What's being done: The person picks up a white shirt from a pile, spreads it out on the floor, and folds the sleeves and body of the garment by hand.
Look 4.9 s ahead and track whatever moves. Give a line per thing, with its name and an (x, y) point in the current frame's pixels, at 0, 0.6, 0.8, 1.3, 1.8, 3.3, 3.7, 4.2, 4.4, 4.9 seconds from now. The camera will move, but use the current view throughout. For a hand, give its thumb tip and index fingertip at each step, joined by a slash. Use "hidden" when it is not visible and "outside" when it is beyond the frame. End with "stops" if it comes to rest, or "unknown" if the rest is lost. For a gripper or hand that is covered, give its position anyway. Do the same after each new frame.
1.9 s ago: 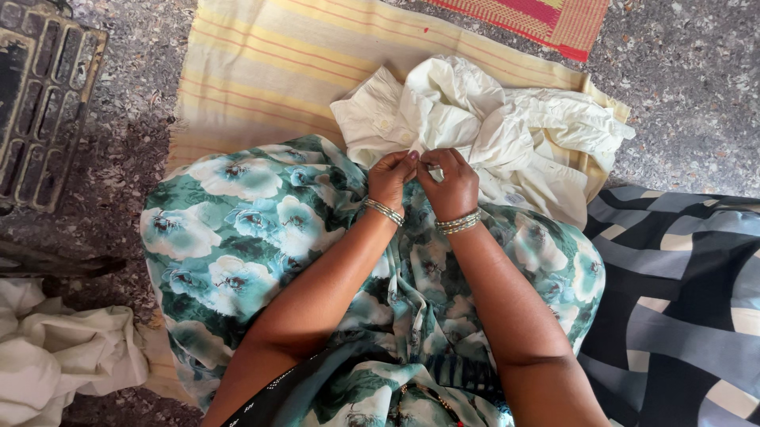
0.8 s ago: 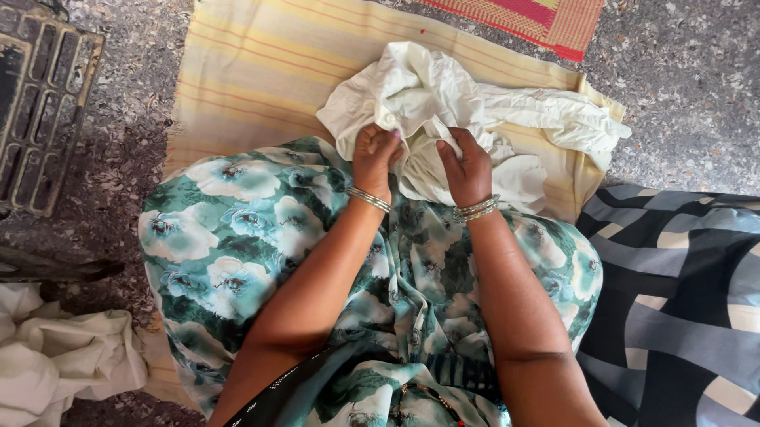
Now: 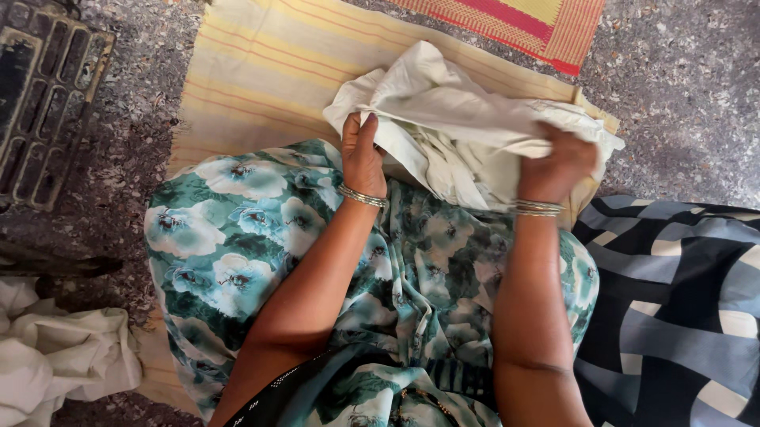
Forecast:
white shirt: (449, 121) (434, 124) (432, 122) (434, 121) (436, 119) (430, 115) (431, 115) (438, 114) (439, 114) (443, 119)
left hand: (374, 119)/(375, 119) (386, 130)/(392, 141) (395, 141)/(397, 140) (420, 165)/(417, 161) (432, 176)/(430, 170) (412, 154)/(405, 152) (414, 154)/(406, 151) (405, 155)/(404, 154) (402, 152)/(405, 157) (400, 152)/(399, 160)
right hand: (529, 140)/(538, 128) (449, 170)/(460, 144) (449, 145)/(455, 137) (435, 182)/(433, 175) (445, 163)/(440, 154) (427, 161)/(429, 155) (431, 164)/(428, 156) (419, 159)/(424, 152) (419, 157)/(426, 150) (416, 163)/(422, 154)

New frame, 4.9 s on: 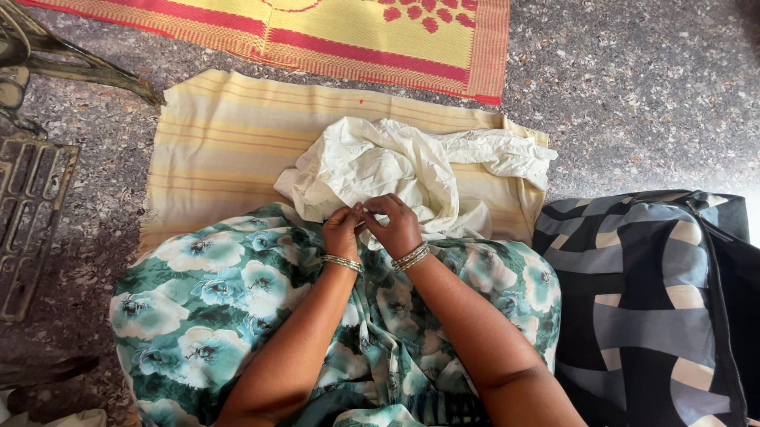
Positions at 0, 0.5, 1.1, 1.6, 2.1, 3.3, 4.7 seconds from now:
white shirt: (386, 171) (386, 169) (382, 169) (378, 167) (377, 168) (372, 177) (379, 195)
left hand: (357, 206)/(358, 213) (353, 202)/(356, 210) (355, 203)/(357, 209) (355, 203)/(356, 210) (337, 193)/(338, 199) (349, 146)/(342, 142) (315, 226)/(307, 217)
right hand: (366, 213)/(370, 204) (366, 214)/(368, 202) (366, 215)/(369, 202) (368, 206)/(367, 204) (359, 222)/(367, 200) (433, 236)/(436, 234) (467, 208)/(464, 188)

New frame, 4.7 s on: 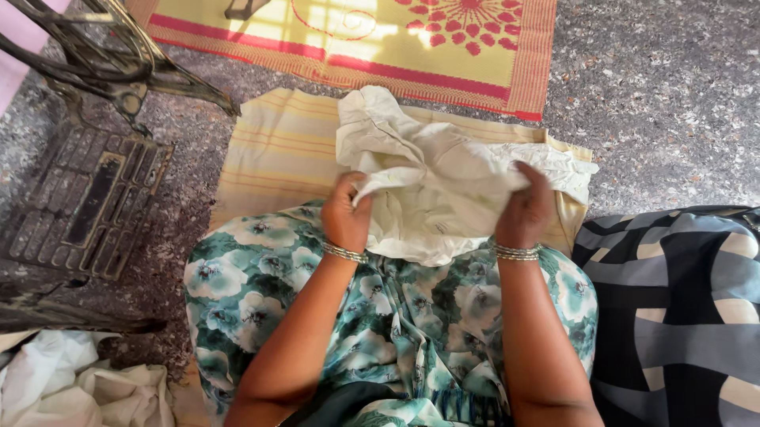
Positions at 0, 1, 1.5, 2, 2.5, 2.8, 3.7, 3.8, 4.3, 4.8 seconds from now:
white shirt: (427, 172) (413, 168) (420, 158) (402, 169) (405, 173) (409, 170) (423, 172) (419, 169) (416, 174) (416, 166)
left hand: (367, 197)/(361, 188) (389, 177)/(405, 175) (390, 177)/(399, 166) (455, 285)/(440, 249) (387, 230)/(383, 213) (390, 225)/(388, 216) (395, 222)/(391, 220) (405, 228)/(400, 224) stops
right hand: (513, 190)/(511, 170) (432, 218)/(437, 206) (564, 196)/(549, 190) (412, 253)/(416, 217) (424, 225)/(420, 216) (415, 222)/(417, 217) (416, 238)/(416, 227) (415, 236)/(416, 228) (410, 240)/(413, 233) (413, 228)/(412, 223)

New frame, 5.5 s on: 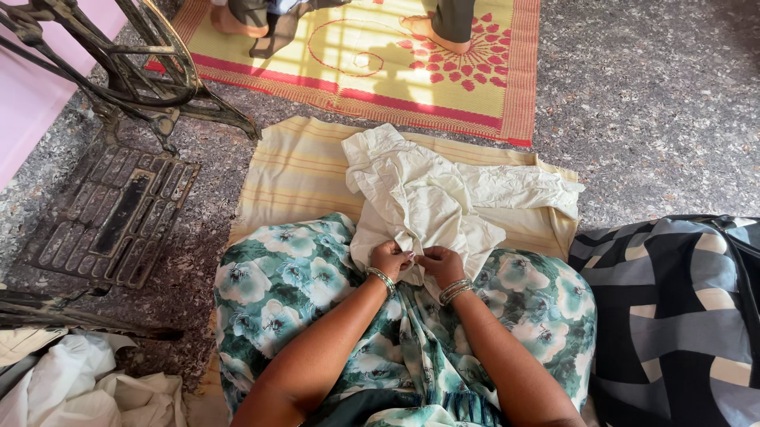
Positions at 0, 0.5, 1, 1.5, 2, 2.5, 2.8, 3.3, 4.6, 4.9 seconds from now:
white shirt: (424, 193) (423, 193) (422, 190) (418, 191) (419, 191) (420, 194) (420, 196) (422, 197) (427, 181) (432, 178)
left hand: (413, 251)/(410, 249) (413, 250)/(410, 252) (414, 252)/(411, 255) (420, 249)/(416, 252) (414, 244)/(410, 249) (412, 246)/(409, 250) (414, 246)/(412, 253) (413, 248)/(410, 256) (408, 195)/(405, 204) (412, 194)/(413, 197)
right hand: (419, 258)/(419, 254) (420, 259)/(419, 254) (422, 257)/(422, 251) (425, 252)/(425, 252) (424, 248)/(425, 246) (421, 253)/(420, 248) (418, 252)/(421, 248) (414, 252)/(419, 249) (425, 211)/(432, 203) (435, 209)/(441, 205)

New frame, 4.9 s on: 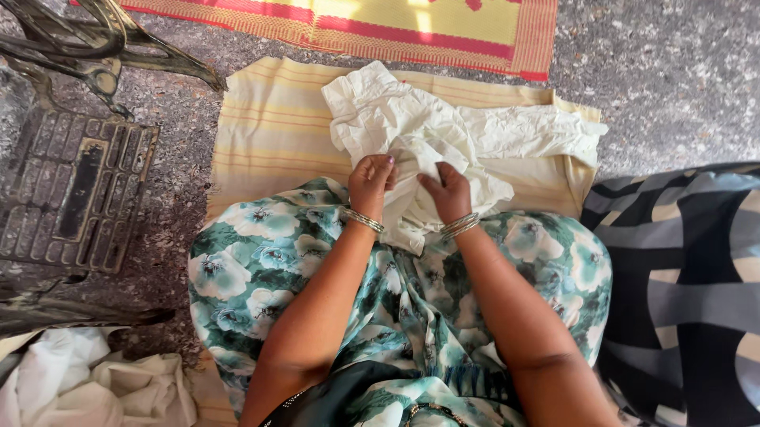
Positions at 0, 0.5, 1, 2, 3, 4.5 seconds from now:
white shirt: (416, 140) (415, 149) (416, 145) (405, 147) stops
left hand: (393, 163)/(394, 165) (418, 180)/(417, 175) (397, 164)/(396, 167) (427, 192)/(417, 187) (414, 194)/(411, 196) (402, 195)/(400, 195)
right hand: (420, 177)/(427, 172) (445, 157)/(428, 161) (434, 175)/(449, 164) (432, 183)/(431, 176) (422, 203)/(426, 195) (409, 205)/(412, 198)

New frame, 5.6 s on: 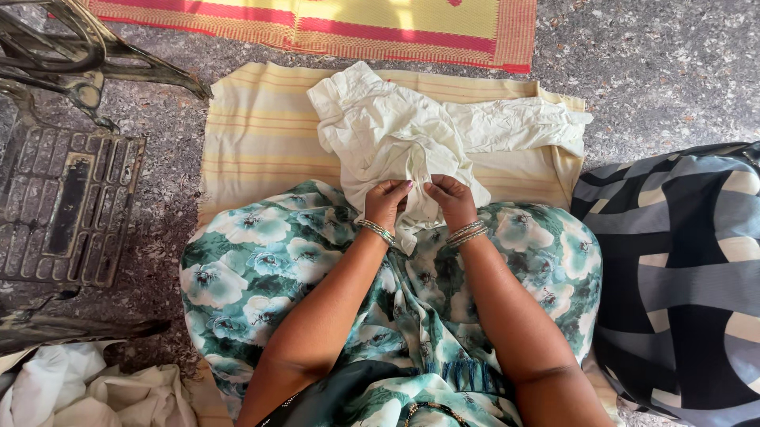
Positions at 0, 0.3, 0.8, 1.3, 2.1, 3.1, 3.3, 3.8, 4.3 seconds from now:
left hand: (409, 183)/(409, 184) (408, 182)/(407, 184) (408, 182)/(407, 184) (410, 182)/(410, 184) (415, 190)/(412, 193) (409, 179)/(405, 185) (383, 160)/(378, 173) (387, 165)/(385, 172) (394, 192)/(390, 189)
right hand: (429, 186)/(426, 182) (427, 187)/(427, 179) (421, 192)/(424, 183) (423, 192)/(423, 186) (415, 197)/(423, 193) (424, 186)/(420, 178) (426, 187)/(431, 169) (412, 199)/(417, 188) (432, 178)/(436, 178)

